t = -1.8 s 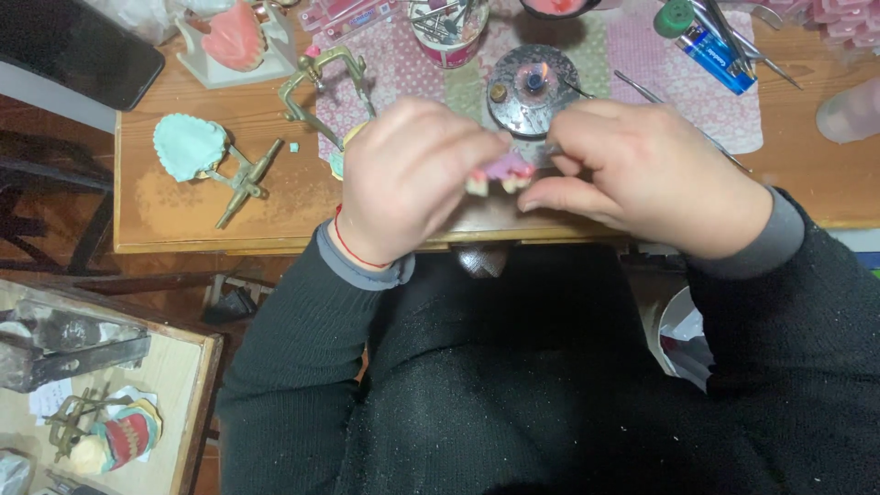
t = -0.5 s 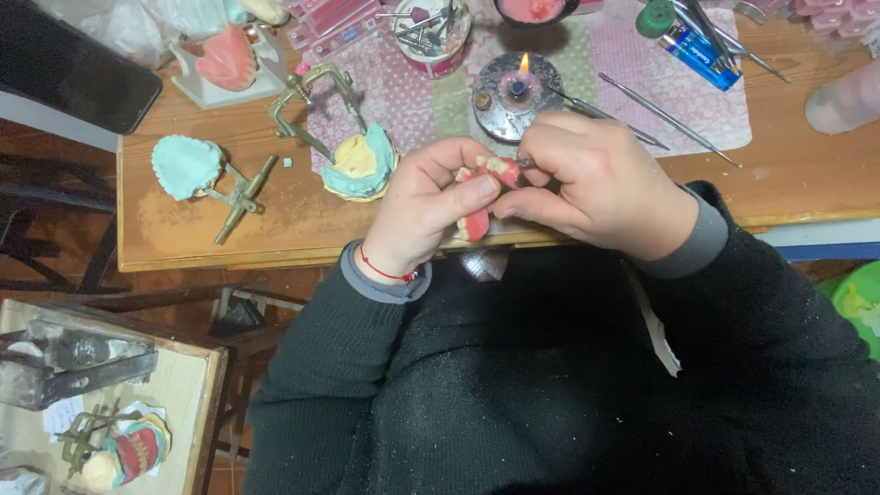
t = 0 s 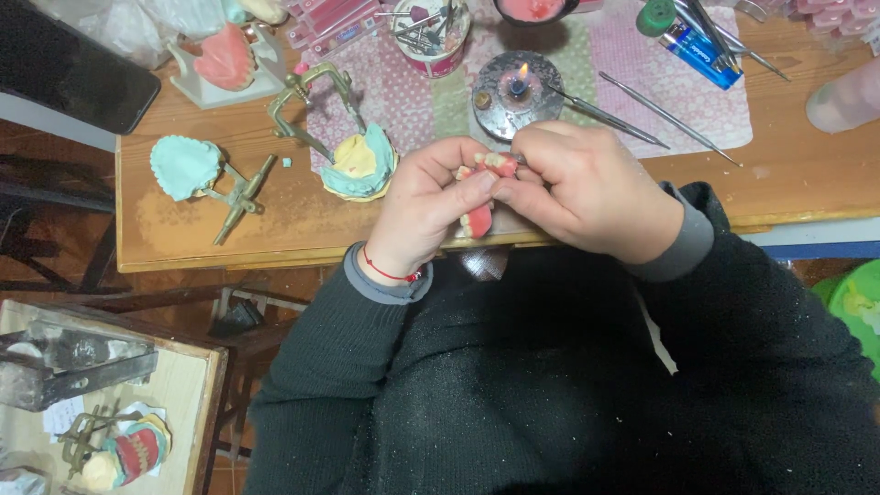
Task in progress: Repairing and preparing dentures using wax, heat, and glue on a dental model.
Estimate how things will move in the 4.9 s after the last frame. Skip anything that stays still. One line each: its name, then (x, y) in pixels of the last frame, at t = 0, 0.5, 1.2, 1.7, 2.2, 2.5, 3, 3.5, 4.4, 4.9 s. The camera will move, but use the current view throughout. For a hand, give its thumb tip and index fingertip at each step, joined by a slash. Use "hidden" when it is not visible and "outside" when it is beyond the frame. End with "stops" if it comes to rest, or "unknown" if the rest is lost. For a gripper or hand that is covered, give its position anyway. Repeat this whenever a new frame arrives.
pink wax partial denture: (483, 183) (482, 181) (471, 168) (463, 164) (467, 168) (467, 157) (447, 153) (432, 101) (473, 117) (467, 111)
metal wax spatula: (605, 117) (605, 117) (605, 117) (605, 117) (605, 117) (605, 117) (608, 119) (629, 106) (604, 87) (599, 88)
flat-handled metal scalpel: (520, 159) (517, 161) (511, 151) (572, 116) (626, 85) (655, 69) (694, 95) stops
left hand: (488, 176)/(501, 172) (486, 175)/(496, 169) (476, 162)/(483, 159) (465, 160)/(472, 153) (468, 167)/(466, 154) (474, 170)/(463, 153) (459, 158)/(449, 149) (430, 113)/(421, 103) (463, 115)/(464, 97) (462, 136)/(463, 94)
right hand: (496, 188)/(533, 176) (495, 185)/(522, 176) (507, 166)/(539, 165) unknown

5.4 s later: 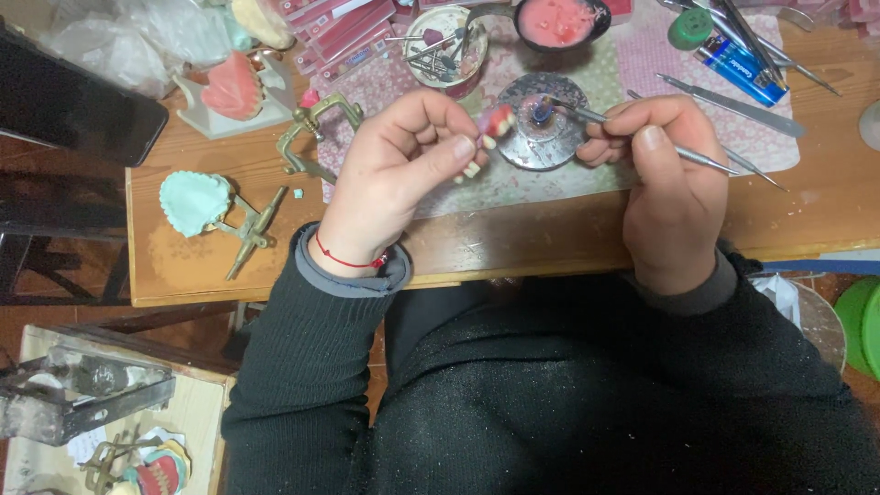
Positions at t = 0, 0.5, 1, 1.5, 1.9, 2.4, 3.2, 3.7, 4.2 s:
pink wax partial denture: (485, 138) (493, 145) (494, 148) (495, 154) (494, 153) (493, 152) (493, 152) (486, 156) (487, 158)
metal wax spatula: (638, 135) (638, 140) (635, 141) (635, 140) (637, 142) (634, 143) (620, 158) (576, 200) (578, 198)
left hand: (463, 145)/(467, 133) (482, 184)/(490, 108) (473, 175)/(490, 107) (475, 173)/(494, 124) (469, 171)/(491, 127) (470, 170)/(492, 125) (470, 172)/(490, 127) stops
right hand: (650, 126)/(621, 131) (647, 130)/(622, 133) (643, 134)/(620, 136) (643, 135)/(620, 137) (645, 135)/(621, 141) (643, 137)/(619, 138) (635, 156)/(599, 145) (593, 219)/(564, 193) (592, 221)/(566, 195)

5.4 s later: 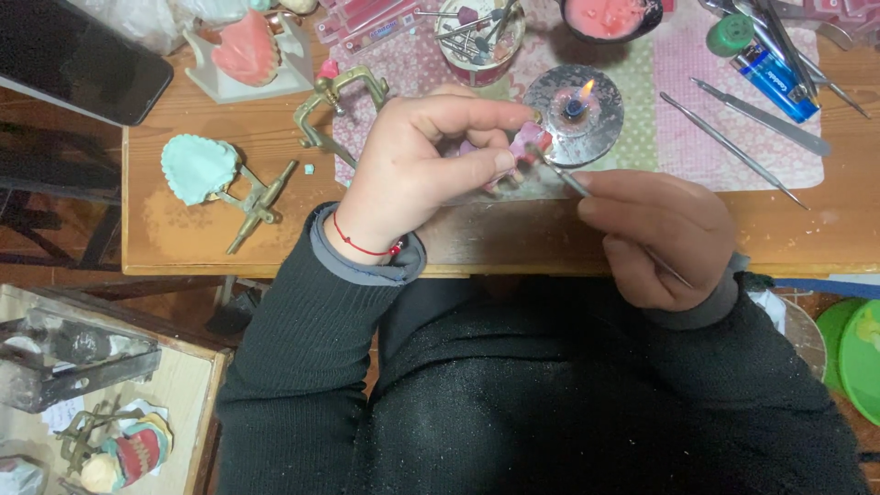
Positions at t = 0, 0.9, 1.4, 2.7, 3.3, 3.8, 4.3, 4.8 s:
metal wax spatula: (609, 212) (595, 201) (571, 202) (592, 198) (590, 209) (590, 207) (590, 204) (608, 216)
left hand: (505, 158)/(524, 116) (506, 153)/(531, 108) (502, 151)/(524, 108) (507, 157)/(522, 130) (511, 162)/(521, 138) (512, 164)/(517, 141) (510, 167)/(519, 143) (512, 168)/(522, 149)
right hand: (611, 228)/(593, 207) (598, 229)/(589, 210) (573, 228)/(564, 211) (607, 240)/(602, 204) (598, 252)/(600, 216) (600, 260)/(600, 225) (600, 252)/(598, 223) (613, 248)/(605, 220)

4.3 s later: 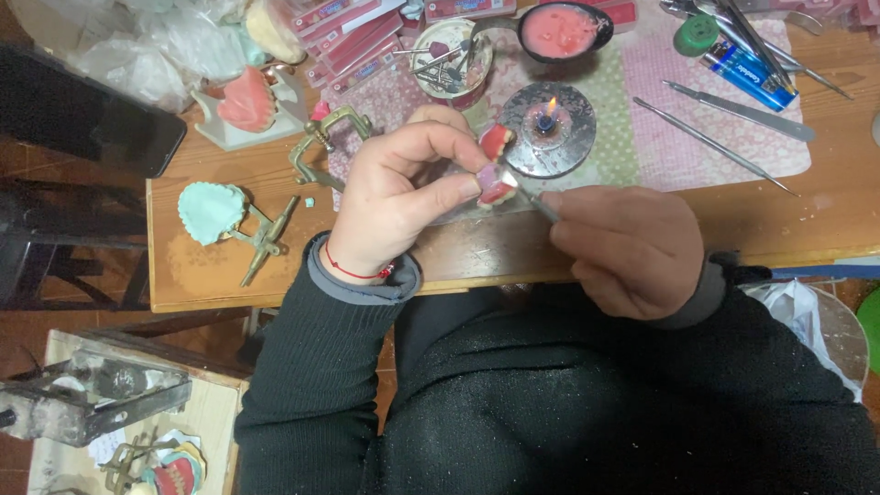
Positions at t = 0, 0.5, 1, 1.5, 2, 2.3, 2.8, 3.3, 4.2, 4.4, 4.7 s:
pink wax partial denture: (492, 170) (494, 176) (495, 178) (495, 170) (490, 170) (490, 171) (481, 175) (476, 176) (489, 199) (500, 199) (517, 186)
metal wax spatula: (554, 216) (573, 225) (587, 218) (622, 161) (596, 177) (578, 227) (566, 225) (560, 227) (576, 172) (578, 174) (607, 163)
left hand: (474, 189)/(478, 166) (477, 189)/(482, 171) (475, 189)/(477, 170) (482, 176)/(453, 168) (489, 179)/(447, 199) (489, 177)/(444, 206) (472, 180)/(426, 203) (466, 179)/(418, 193) (465, 194)/(418, 181) (476, 197)/(428, 190) (472, 209)/(448, 155)
right hand: (571, 260)/(560, 233) (583, 255)/(569, 230) (595, 231)/(576, 203) (621, 156)/(598, 140) (618, 208)/(596, 172) (578, 263)/(573, 217) (574, 256)/(565, 235) (569, 253)/(557, 241) (522, 218)/(569, 186) (522, 213)/(572, 186) (564, 200)/(612, 176)

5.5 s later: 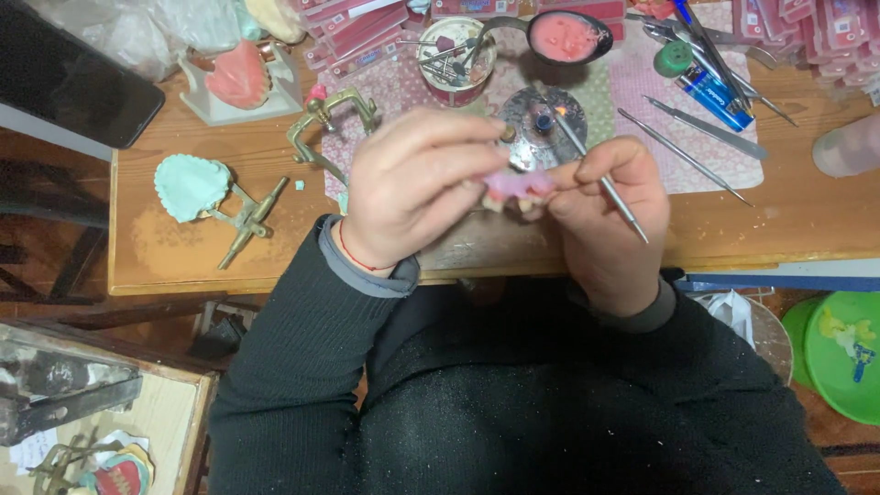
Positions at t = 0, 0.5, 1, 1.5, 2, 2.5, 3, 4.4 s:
pink wax partial denture: (518, 187) (495, 153) (496, 178) (497, 181) (498, 177) (485, 169) (470, 170) (469, 166)
metal wax spatula: (591, 164) (633, 148) (609, 189) (612, 185) (625, 184) (650, 88) (620, 217) (644, 144)
left hand: (488, 174)/(498, 151) (469, 141)/(478, 120) (480, 160)/(488, 147) (483, 163)/(489, 149) (483, 159)/(492, 144) (471, 148)/(475, 134) (462, 153)/(454, 136) (466, 157)/(453, 136)
right hand: (567, 191)/(589, 172) (635, 141)/(617, 123) (640, 187)/(610, 189) (639, 186)/(612, 187) (651, 180)/(626, 182) (650, 88)/(637, 81) (611, 212)/(597, 189) (633, 147)/(628, 123)

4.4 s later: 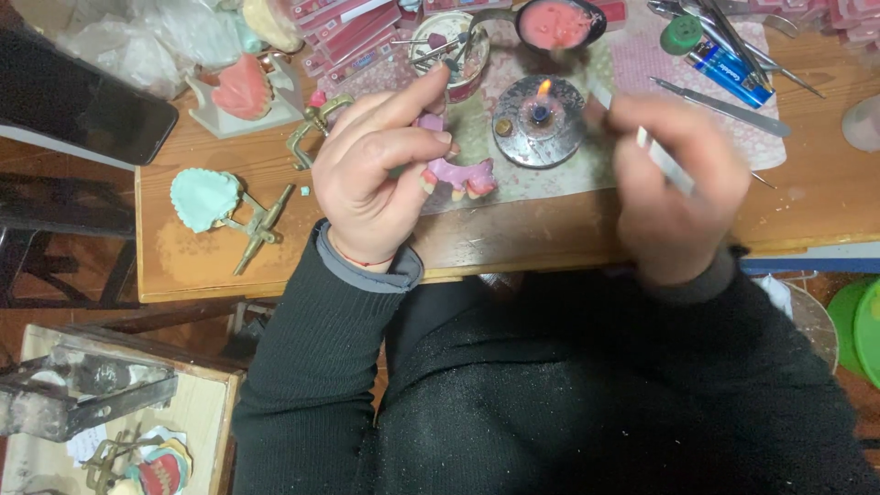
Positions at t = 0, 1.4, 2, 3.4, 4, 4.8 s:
pink wax partial denture: (454, 169) (429, 179) (471, 211) (478, 210) (478, 216) (418, 184)
metal wax spatula: (638, 135) (615, 134) (627, 150) stops
left hand: (450, 161)/(435, 140) (446, 173)/(424, 131) (472, 186)/(476, 166) (478, 190)/(483, 171) (480, 187)/(485, 170) (431, 167)/(422, 135)
right hand: (628, 138)/(620, 114) (629, 148)/(636, 142) (504, 217)/(498, 197) (502, 202)/(511, 192) (498, 203)/(502, 193) (616, 13)/outside

